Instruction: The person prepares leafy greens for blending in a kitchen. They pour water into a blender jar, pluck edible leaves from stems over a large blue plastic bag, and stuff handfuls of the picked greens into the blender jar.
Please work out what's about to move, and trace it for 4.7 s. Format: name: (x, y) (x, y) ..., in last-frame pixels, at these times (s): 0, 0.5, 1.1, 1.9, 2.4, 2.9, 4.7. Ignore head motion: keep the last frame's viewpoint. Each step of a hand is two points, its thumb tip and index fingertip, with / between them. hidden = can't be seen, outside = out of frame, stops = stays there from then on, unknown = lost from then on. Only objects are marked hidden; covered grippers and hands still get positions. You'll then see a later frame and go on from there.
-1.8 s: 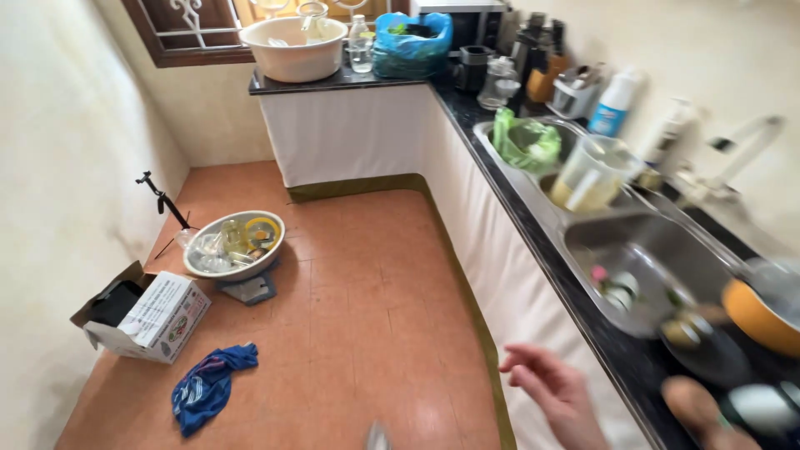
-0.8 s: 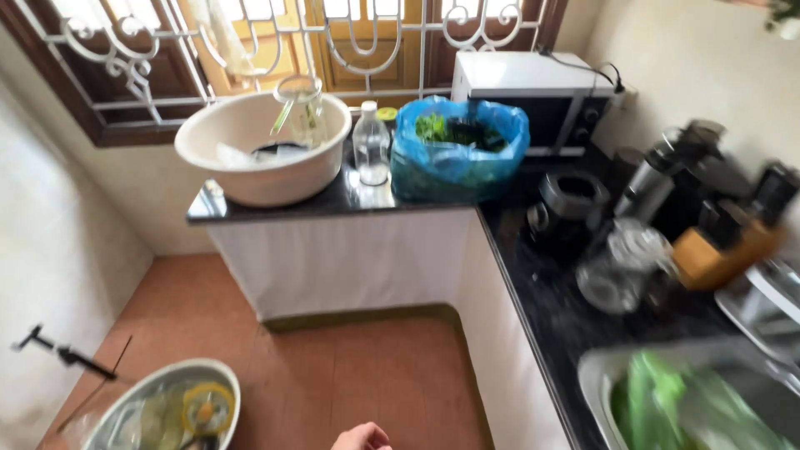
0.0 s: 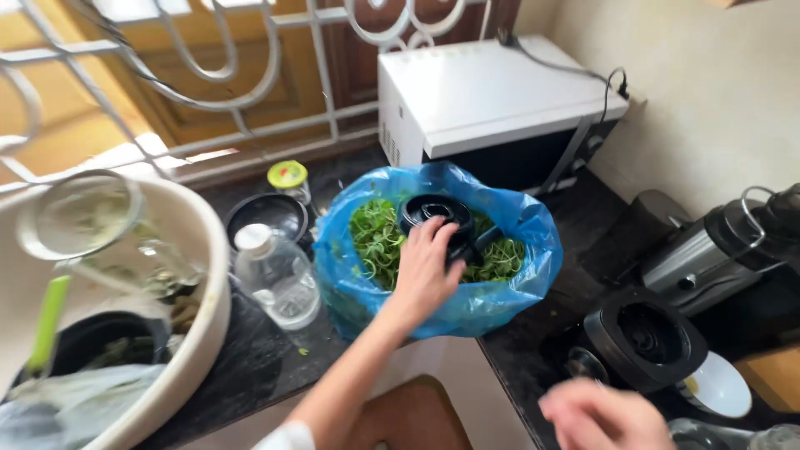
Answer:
black round blender lid: (434, 215) (437, 201) (406, 198) (404, 187) (399, 189) outside outside
black blender tamper stick: (479, 243) (454, 254) (503, 189) (509, 160) (510, 170) (384, 163) hidden
left hand: (460, 264)/(452, 224) (431, 218)/(429, 199) (405, 219)/(399, 208) (378, 192)/(383, 186) (347, 188)/(360, 188) outside unknown
right hand: (561, 408)/(556, 404) (472, 250)/(478, 247) (512, 192)/(515, 194) (535, 164)/(535, 165) (547, 165)/(543, 162) (444, 156)/(441, 152) (365, 278)/(372, 266)

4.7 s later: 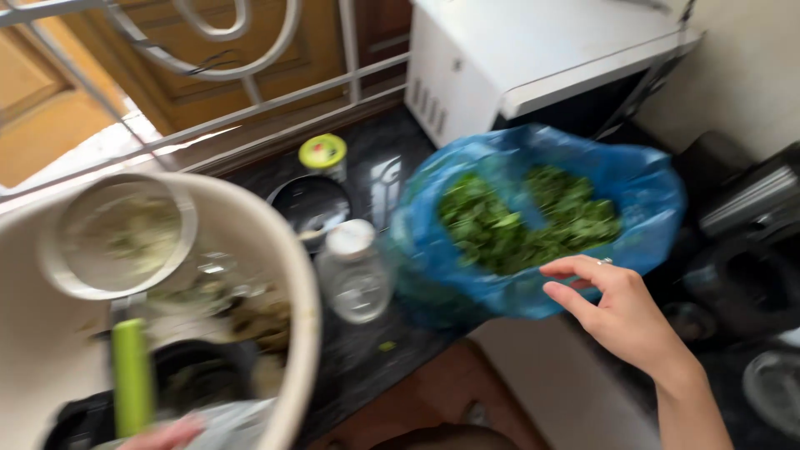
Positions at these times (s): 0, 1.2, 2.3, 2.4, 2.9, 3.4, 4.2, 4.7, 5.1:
black blender motor base: (748, 285) (748, 285) (751, 293) (751, 293) (754, 292) (730, 305) (713, 191) (708, 199) (708, 199)
clear glass water pitcher with lid: (778, 387) (778, 387) outside outside stops
right hand: (545, 290)/(543, 273) (787, 313)/outside outside outside outside (783, 324)/outside (761, 208)/(795, 183) (737, 326)/(722, 318) (782, 417)/(771, 405)

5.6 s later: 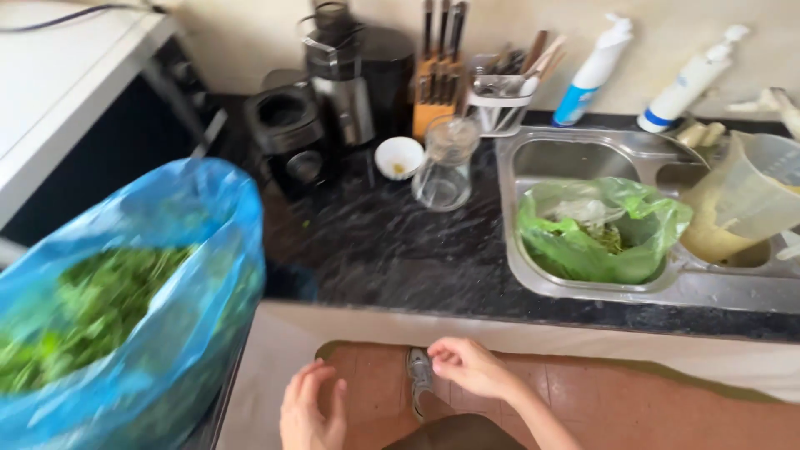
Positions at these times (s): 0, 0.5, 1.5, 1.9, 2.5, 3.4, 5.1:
left hand: (339, 386)/(327, 376) outside outside outside (412, 382)/(402, 385) (652, 406)/(641, 407) outside
right hand: (436, 369)/(432, 357) (396, 448)/(389, 432) outside (384, 449)/(381, 426) outside/(660, 433) outside unknown

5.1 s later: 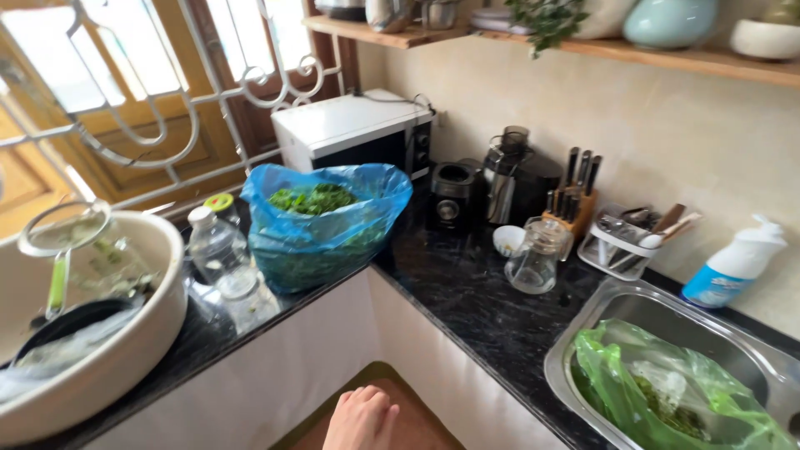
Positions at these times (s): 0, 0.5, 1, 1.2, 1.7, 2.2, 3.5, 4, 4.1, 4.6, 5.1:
metal strainer with green handle: (66, 230) (66, 230) (66, 230) (66, 230) (66, 230) (66, 230) (20, 342) hidden hidden hidden hidden
glass blender jar with green residue: (106, 260) (106, 260) (106, 260) (106, 260) (106, 260) (106, 260) (77, 160) (353, 116) (416, 136) (541, 236) (502, 135)
left hand: (393, 409)/(385, 410) (276, 372)/(269, 383) outside outside outside outside (38, 381)/(29, 383) unknown

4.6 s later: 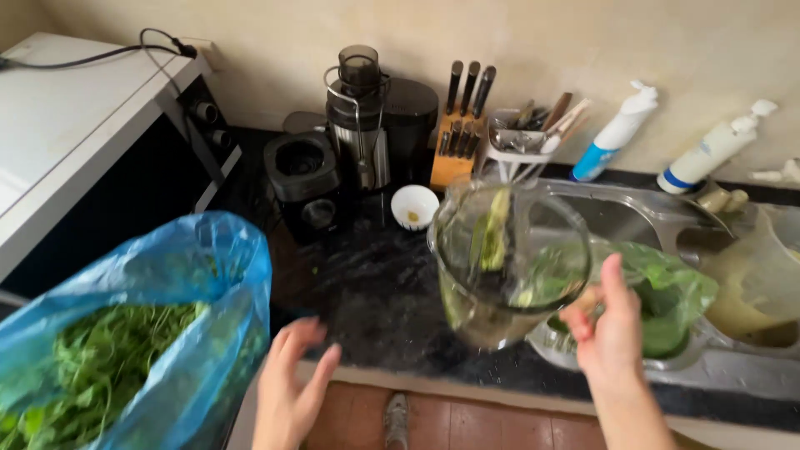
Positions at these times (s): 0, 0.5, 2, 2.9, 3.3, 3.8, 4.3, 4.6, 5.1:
black blender motor base: (305, 181) (305, 181) (305, 181) (305, 181) (305, 181) (305, 181) (305, 181) (305, 181) (307, 218)
glass blender jar with green residue: (506, 265) (355, 105) (273, 96) (277, 112) (277, 112) (277, 112) (277, 112) (277, 112) (288, 136)
left hand: (328, 348)/(311, 334) (282, 169)/(255, 154) (298, 122)/(241, 128) (316, 273)/(309, 263) (362, 267)/(361, 254) (603, 292)/(613, 284) (383, 230)/(381, 230) (248, 215)/(259, 221) (266, 203)/(291, 208)
right hand: (623, 261)/(598, 314) (436, 95)/(414, 125) (258, 29)/(251, 41) (375, 200)/(372, 207) (451, 303)/(450, 302) (565, 379)/(560, 376) (465, 302)/(461, 304) (352, 205)/(348, 216) (352, 190)/(336, 204)

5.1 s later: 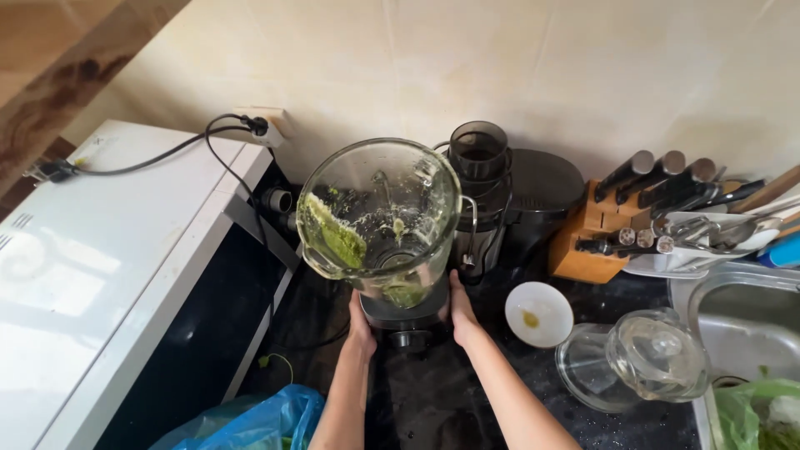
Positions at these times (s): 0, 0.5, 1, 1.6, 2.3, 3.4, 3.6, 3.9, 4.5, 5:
black blender motor base: (405, 319) (431, 384) (439, 385) stops
clear glass water pitcher with lid: (631, 361) (631, 361) (631, 361) (631, 361) (631, 361) (624, 367) (680, 389) outside (587, 278) (588, 275)
glass blender jar with green residue: (384, 225) (401, 293) (419, 327) (429, 282) (434, 280) (389, 262) (400, 274) (432, 401) stops
left hand: (355, 292)/(380, 290) (368, 355)/(387, 351) (396, 446)/(345, 339) (373, 331)/(377, 300) (400, 304)/(405, 289) (375, 307)/(383, 316) (358, 318)/(364, 307) (326, 347)/(300, 271) (441, 351)/(364, 235) (437, 357)/(360, 245)
right hand: (454, 275)/(433, 286) (474, 329)/(456, 335) (486, 242)/(456, 229) (514, 233)/(480, 217) (521, 244)/(490, 234) (657, 309)/(621, 310) (735, 320)/(697, 311) outside (381, 234)/(423, 222) (384, 244)/(427, 227)

